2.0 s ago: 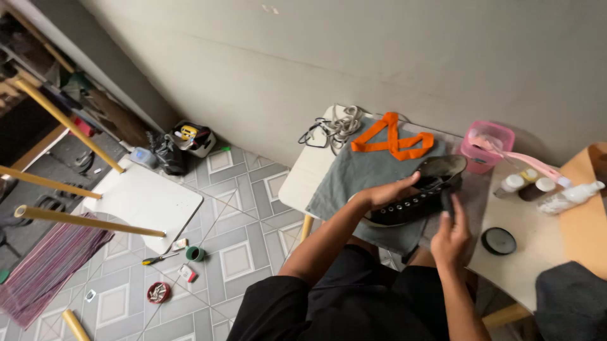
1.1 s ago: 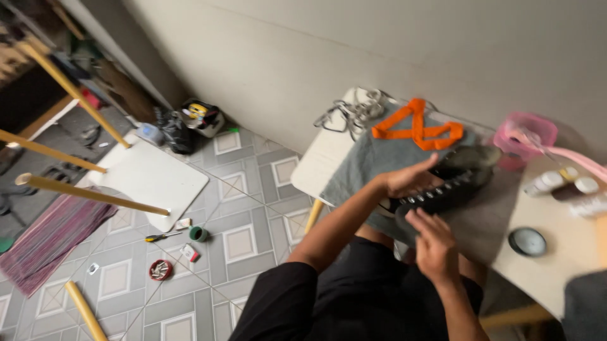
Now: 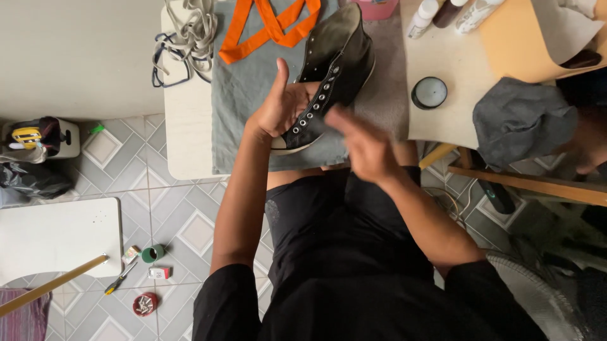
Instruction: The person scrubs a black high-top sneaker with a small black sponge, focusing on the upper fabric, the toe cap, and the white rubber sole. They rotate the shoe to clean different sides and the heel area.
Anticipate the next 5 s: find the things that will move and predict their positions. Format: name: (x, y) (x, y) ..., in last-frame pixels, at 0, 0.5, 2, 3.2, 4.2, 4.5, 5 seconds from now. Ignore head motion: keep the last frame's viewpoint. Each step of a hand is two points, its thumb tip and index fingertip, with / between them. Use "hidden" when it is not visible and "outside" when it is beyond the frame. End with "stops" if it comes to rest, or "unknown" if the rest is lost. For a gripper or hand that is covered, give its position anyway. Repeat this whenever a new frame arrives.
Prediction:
round black sponge: (329, 117) (371, 79) (360, 100) (346, 108) (341, 94) (332, 109) (327, 133)
left hand: (281, 62)/(337, 106) (283, 62)/(344, 98) (282, 64)/(344, 96) (290, 61)/(349, 93) (286, 64)/(345, 89) (285, 64)/(343, 89) (285, 64)/(346, 94)
right hand: (351, 135)/(337, 114) (387, 93)/(387, 67) (375, 118)/(369, 95) (352, 113)/(341, 103) (346, 105)/(338, 93) (337, 117)/(326, 106) (334, 138)/(318, 132)

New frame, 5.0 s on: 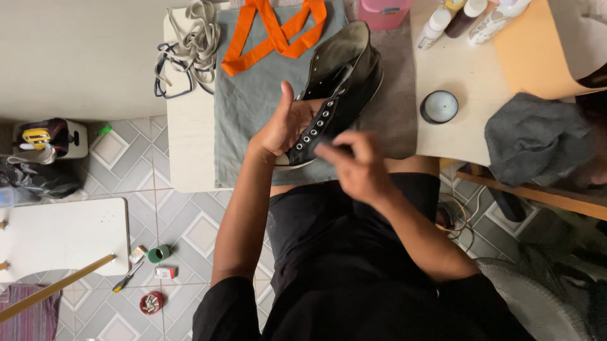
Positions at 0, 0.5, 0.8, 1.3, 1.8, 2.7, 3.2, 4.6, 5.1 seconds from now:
black high-top sneaker: (334, 97) (334, 95) (335, 98) (333, 100) (334, 103) (336, 100) (336, 102) (333, 98) (309, 80)
round black sponge: (328, 150) (296, 179) (343, 132) (369, 90) (406, 63) (440, 108) (425, 95) (459, 138) (470, 120)
left hand: (286, 83)/(348, 111) (284, 81)/(348, 106) (287, 84)/(348, 107) (288, 85)/(350, 110) (284, 87)/(351, 103) (297, 87)/(342, 97) (292, 88)/(347, 103) (333, 108)/(342, 106) (317, 74)/(322, 80)
right hand: (335, 155)/(319, 150) (298, 182)/(285, 179) (340, 135)/(334, 135) (374, 104)/(370, 82) (424, 72)/(429, 54) (449, 117)/(445, 96) (424, 103)/(436, 78) (457, 149)/(460, 129) (472, 125)/(472, 106)

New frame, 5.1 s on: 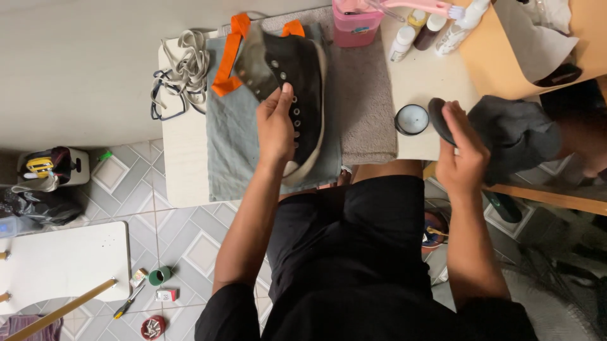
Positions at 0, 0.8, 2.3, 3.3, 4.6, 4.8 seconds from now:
black high-top sneaker: (294, 95) (300, 102) (286, 101) (285, 104) (290, 109) (280, 102)
round black sponge: (442, 121) (429, 152) (299, 121) (295, 101) (435, 132) (444, 138)
left hand: (300, 89)/(306, 94) (275, 61)/(270, 57) (251, 93)/(287, 85) (260, 95)/(281, 97) (250, 85)/(243, 86) (251, 79)/(250, 84)
right hand: (445, 126)/(443, 108) (434, 159)/(433, 138) (304, 133)/(286, 123) (304, 112)/(297, 83) (441, 139)/(435, 120) (448, 145)/(447, 124)

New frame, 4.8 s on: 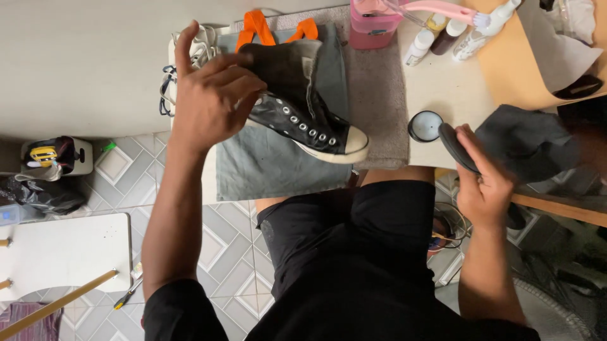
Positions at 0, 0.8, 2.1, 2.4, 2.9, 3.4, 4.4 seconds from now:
black high-top sneaker: (294, 106) (316, 130) (303, 130) stops
round black sponge: (458, 148) (370, 121) (318, 120) (302, 130) (291, 132) (304, 161) (296, 197)
left hand: (266, 81)/(264, 87) (292, 131)/(295, 145) (269, 130)/(275, 140) (264, 123)/(273, 129) (218, 110)/(297, 133) (232, 117)/(299, 131) (255, 115)/(292, 122)
right hand: (462, 155)/(462, 134) (375, 129)/(374, 108) (320, 136)/(305, 128) (311, 147)/(293, 139) (303, 146)/(282, 129) (318, 175)/(296, 171) (305, 210)/(281, 209)

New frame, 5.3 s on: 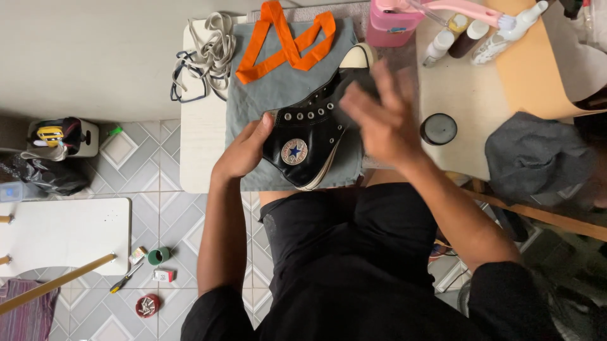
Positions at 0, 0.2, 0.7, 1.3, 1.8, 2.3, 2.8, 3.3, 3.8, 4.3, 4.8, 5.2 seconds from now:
round black sponge: (355, 99) (357, 97) (318, 137) (311, 128) (326, 150) (319, 179) (361, 102) (296, 166) (293, 158) (338, 137) (344, 131) (329, 140)
left hand: (269, 113)/(298, 128) (276, 115)/(300, 129) (290, 112)/(298, 123) (258, 121)/(287, 123) (265, 112)/(294, 112) (265, 109)/(295, 114) (269, 111)/(297, 117) (268, 118)/(294, 110) (260, 125)/(292, 119) (263, 114)/(305, 116) (264, 113)/(303, 117) (238, 112)/(294, 121)
right hand: (362, 105)/(343, 101) (363, 98)/(351, 94) (324, 147)/(301, 142) (315, 144)/(301, 139) (328, 175)/(320, 155) (330, 190)/(304, 191) (371, 111)/(350, 97) (301, 178)/(281, 176) (302, 174)/(275, 175) (348, 142)/(326, 142) (342, 156)/(321, 151) (338, 151)/(320, 150)

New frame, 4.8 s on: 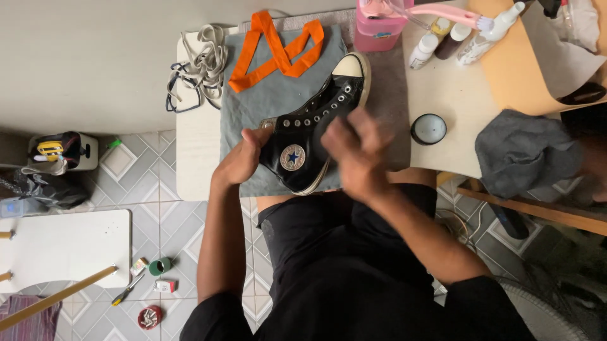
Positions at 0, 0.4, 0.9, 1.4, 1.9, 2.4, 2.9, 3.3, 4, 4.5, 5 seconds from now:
round black sponge: (336, 134) (322, 144) (337, 134) (334, 115) (333, 123) (291, 166) (296, 188) (333, 144) (313, 157) (352, 86) (312, 125)
left hand: (256, 119)/(295, 122) (230, 119)/(287, 126) (237, 117)/(287, 122) (244, 121)/(281, 126) (247, 131)/(281, 135) (255, 138)/(286, 132) (260, 135)/(291, 137) (260, 127)/(288, 134) (247, 135)/(269, 133) (255, 126)/(287, 129) (263, 134)/(293, 138)
right hand: (335, 159)/(314, 155) (331, 154)/(314, 154) (353, 136)/(327, 140) (334, 118)/(327, 113) (337, 129)/(325, 122) (306, 176)/(277, 176) (313, 201)/(287, 202) (345, 152)/(319, 147) (319, 170)/(302, 174) (358, 96)/(339, 83) (317, 140)/(301, 122)

